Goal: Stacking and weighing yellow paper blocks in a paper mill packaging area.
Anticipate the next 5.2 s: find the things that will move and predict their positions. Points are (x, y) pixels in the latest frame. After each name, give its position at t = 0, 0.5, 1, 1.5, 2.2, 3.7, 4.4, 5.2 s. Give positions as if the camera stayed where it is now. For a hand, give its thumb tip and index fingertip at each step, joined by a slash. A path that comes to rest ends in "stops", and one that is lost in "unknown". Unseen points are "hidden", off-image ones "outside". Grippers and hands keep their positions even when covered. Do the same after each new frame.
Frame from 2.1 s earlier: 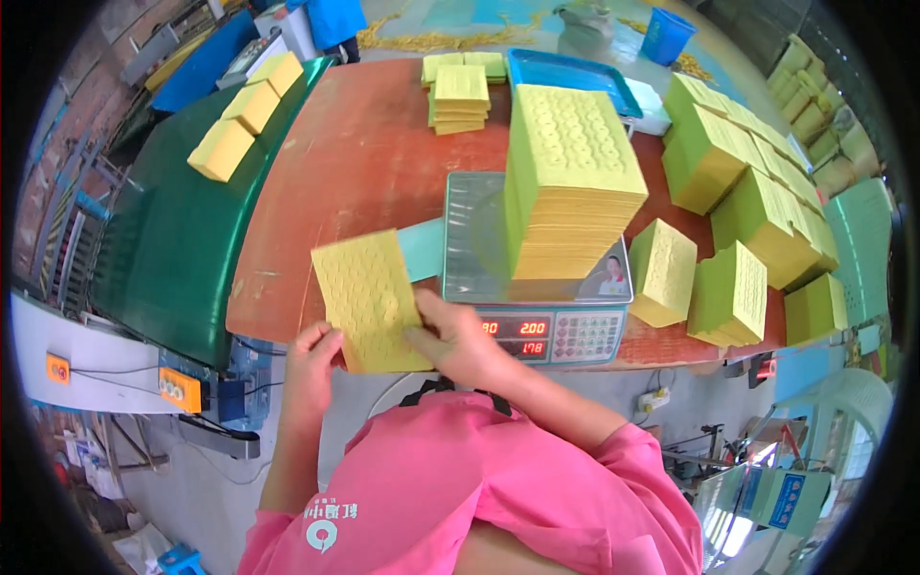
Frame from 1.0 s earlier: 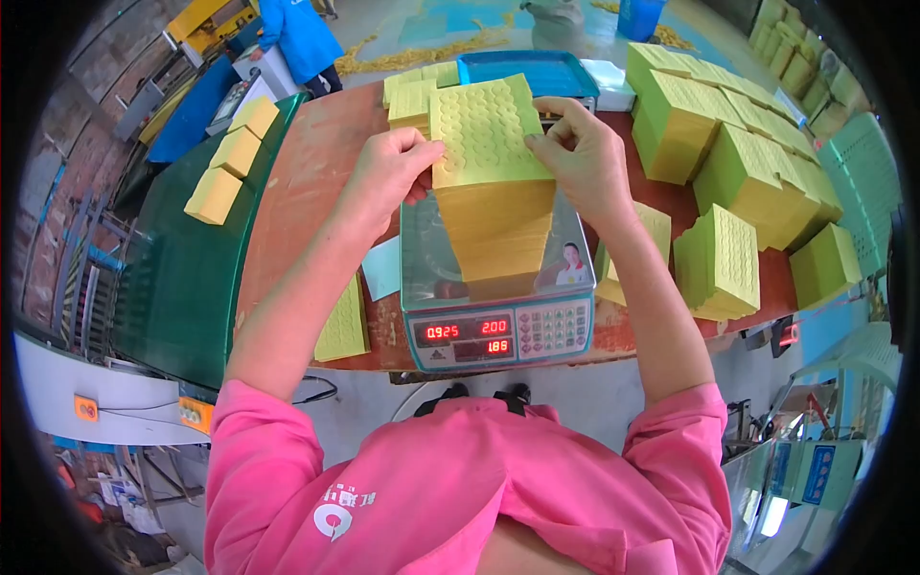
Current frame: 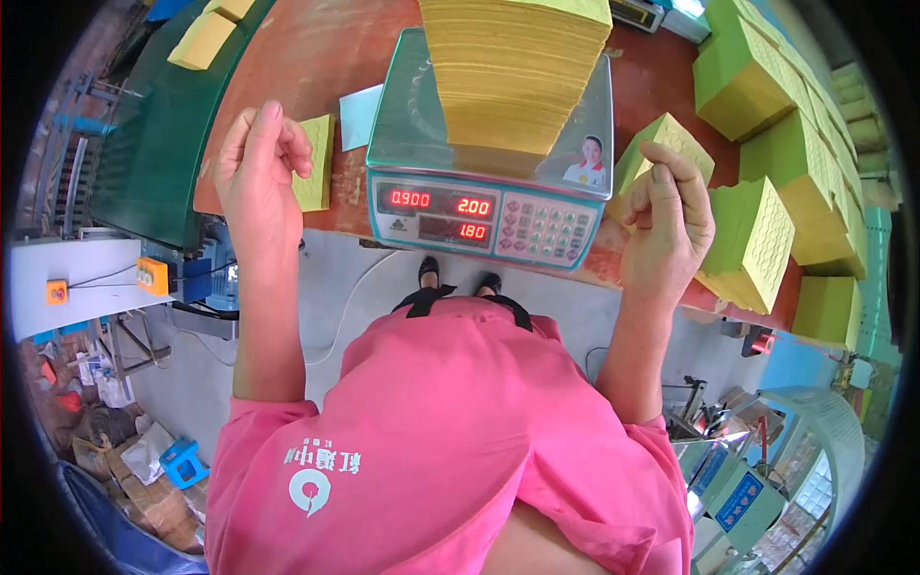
tall stack of yellow embossed paper: (510, 65) (510, 65) (488, 57) (512, 63) (226, 152) (214, 106) (216, 86) (246, 89)
left hand: (270, 104)/(281, 138) outside outside/(470, 9) (463, 0)/(474, 27) (193, 194)/(215, 166) (171, 138)/(184, 122) (198, 99)/(190, 89) (193, 121)/(208, 105)
right hand: (658, 170)/(649, 147) (630, 69)/(618, 54) (581, 54)/(557, 52) (533, 198)/(505, 189) (255, 134)/(280, 120) (265, 53)/(269, 47) (243, 47)/(260, 27) (312, 50)/(317, 49)

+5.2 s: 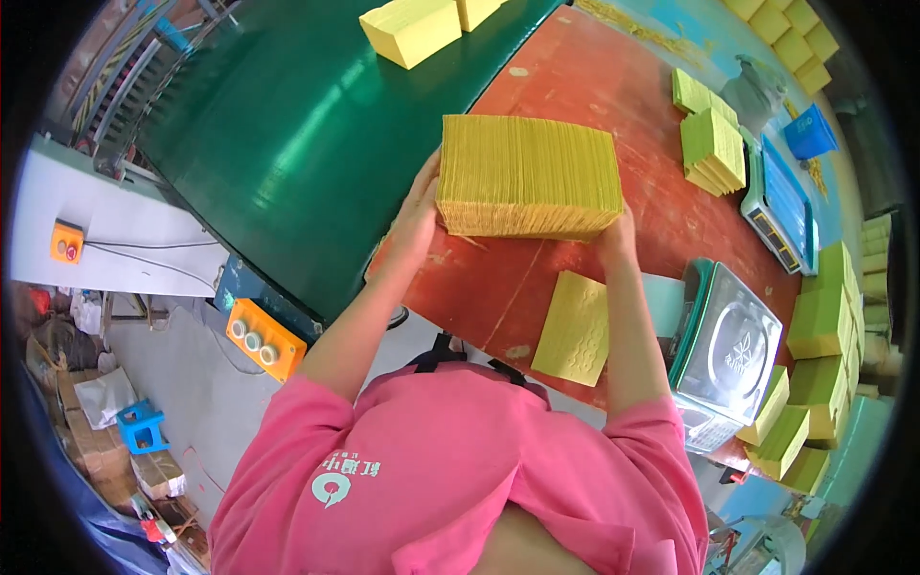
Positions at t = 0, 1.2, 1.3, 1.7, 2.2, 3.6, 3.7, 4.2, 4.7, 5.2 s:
tall stack of yellow embossed paper: (528, 178) (563, 192) (557, 192) (543, 197) (544, 177) (652, 243) (706, 337) (724, 543) (763, 520) (790, 479)
left hand: (441, 171)/(447, 148) (459, 149)/(471, 126) (451, 160)/(468, 144) (462, 185)/(466, 170) (466, 159)/(476, 150) (593, 175)/(593, 111) (684, 290)/(685, 191) (749, 526)/(754, 505) (780, 500)/(778, 489) (804, 462)/(799, 453)
right hand: (612, 186)/(597, 174) (628, 199)/(612, 186) (623, 198)/(608, 183) (609, 203)/(595, 190) (614, 187)/(598, 179) (658, 271)/(639, 250) (681, 323)/(664, 303) (687, 523)/(694, 509) (727, 521)/(735, 508) (767, 478)/(769, 468)

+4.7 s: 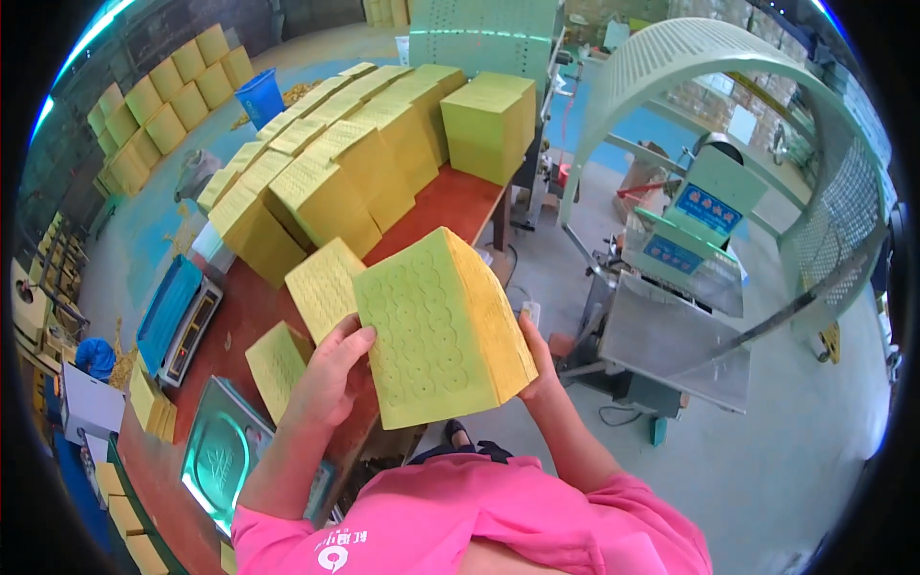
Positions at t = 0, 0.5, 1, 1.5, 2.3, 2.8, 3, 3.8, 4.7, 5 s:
tall stack of yellow embossed paper: (443, 328) (438, 213) (459, 174) (459, 162) stops
left hand: (368, 335)/(383, 313) (391, 208)/(397, 213) (427, 172)/(431, 188) (429, 155)/(434, 175) (493, 257)/(488, 252) (339, 503)/(352, 493) (378, 535)/(389, 523) outside unknown
right hand: (519, 322)/(492, 318) (484, 219)/(467, 224) (507, 201)/(503, 198) (493, 221)/(495, 235) (484, 285)/(481, 297) (427, 438)/(431, 447) (428, 470)/(434, 478) outside (152, 552)/(155, 552) (117, 513)/(117, 509)

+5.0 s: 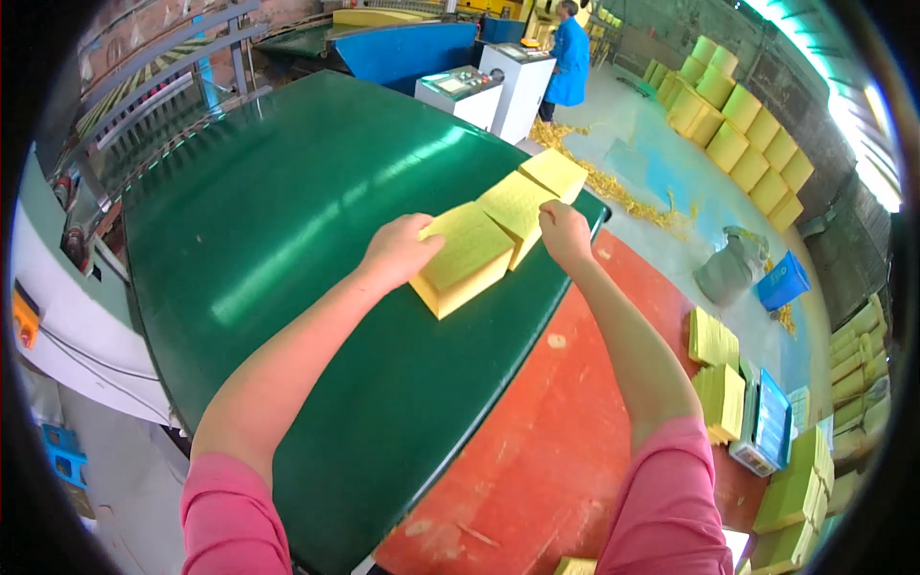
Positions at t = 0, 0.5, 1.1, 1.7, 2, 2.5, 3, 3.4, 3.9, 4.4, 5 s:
yellow embossed paper block: (460, 259) (458, 264) (449, 287) (455, 318) (491, 426) (495, 558) (496, 573) outside outside outside outside
yellow embossed paper block: (515, 213) (517, 220) (513, 235) (532, 266) (587, 389) (592, 483) (595, 501) (595, 501) (595, 501) (595, 501) (601, 496)
left hand: (445, 240)/(429, 223) (465, 242)/(453, 251) (457, 272)/(438, 272) (461, 301)/(450, 300) (507, 426)/(499, 403) (514, 565)/(508, 534) (529, 559)/(513, 522) outside/(449, 559) outside outside (570, 526)/(612, 486)
right hand: (545, 215)/(545, 210) (519, 193)/(533, 192) (520, 214)/(529, 210) (547, 249)/(539, 255) (612, 379)/(599, 373) (632, 487)/(641, 465) outside outside unknown

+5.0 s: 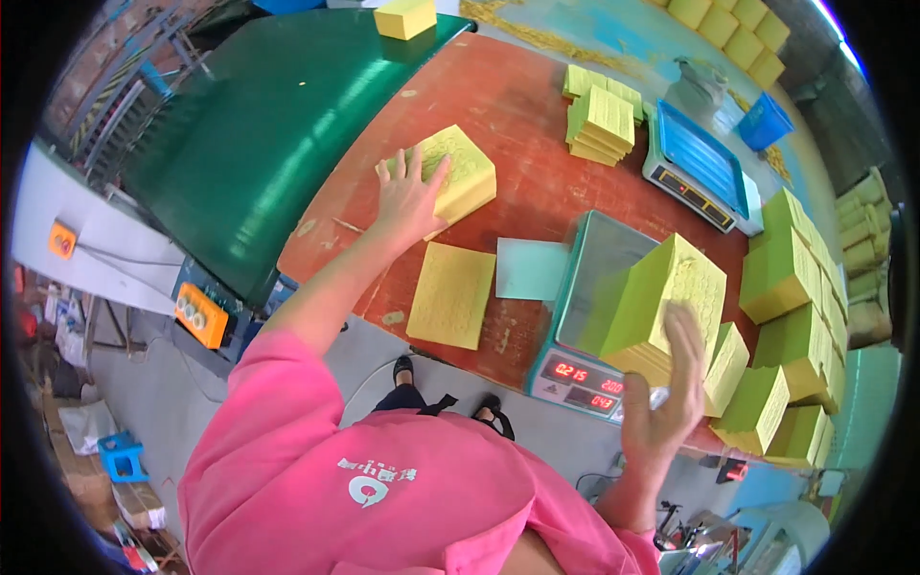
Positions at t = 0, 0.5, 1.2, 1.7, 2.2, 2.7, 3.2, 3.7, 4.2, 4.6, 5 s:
yellow embossed paper block: (661, 309) (661, 309) (661, 309) (661, 309) (661, 309) (661, 309) (661, 309) (661, 309) (646, 334) (659, 326) (659, 326)
yellow embossed paper block: (448, 178) (405, 178) (361, 208) (324, 286) (342, 329) (740, 301) (720, 288) (719, 291) (712, 270) stops
left hand: (438, 221)/(445, 158) (375, 208)/(413, 165) (335, 198)/(347, 195) (296, 288)/(317, 280) (294, 316)/(328, 302) (735, 245)/(706, 235) (733, 236)/(699, 226) (727, 236)/(695, 231) (664, 243)/(674, 248) (638, 245)/(642, 239) (474, 309)/(493, 303)
right hand: (622, 362)/(657, 306) (456, 191)/(448, 200) (375, 200)/(386, 199) (337, 288)/(369, 269) (401, 342)/(418, 316) (761, 315)/(741, 294) (737, 297)/(716, 287) (732, 302)/(712, 294) (734, 294)/(710, 263) (736, 319)/(712, 293) (678, 440)/(668, 421)

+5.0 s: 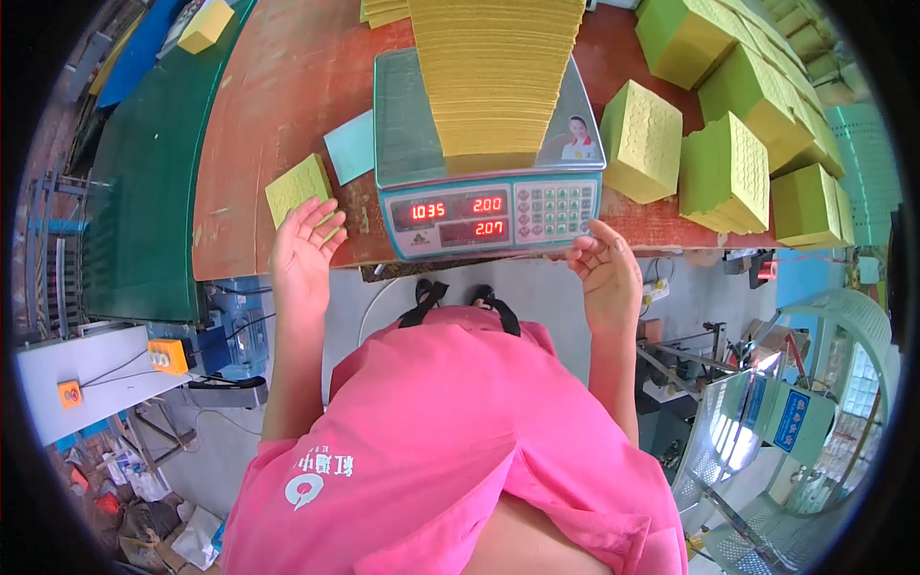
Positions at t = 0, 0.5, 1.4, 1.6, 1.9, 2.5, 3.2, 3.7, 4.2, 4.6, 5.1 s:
thin bunch of yellow paper sheets: hidden hidden hidden outside outside (385, 222) (300, 215) (302, 213) (306, 211) (305, 220) (305, 220)
left hand: (290, 212)/(317, 197) (334, 197)/(361, 183) (462, 17)/outside (467, 5)/outside outside (320, 266)/(328, 233) (290, 232)/(294, 238) (288, 234)/(287, 240) (278, 229)/(279, 238) (342, 103)/(344, 81) (487, 14)/outside
right hand: (620, 241)/(595, 223) (606, 236)/(587, 221) (581, 245)/(565, 232) (574, 241)/(559, 229) (571, 236)/(553, 222) (445, 259)/(434, 222) (338, 217)/(341, 183) (341, 219)/(345, 189) (339, 233)/(339, 203) (359, 246)/(356, 232) (423, 238)/(418, 223)

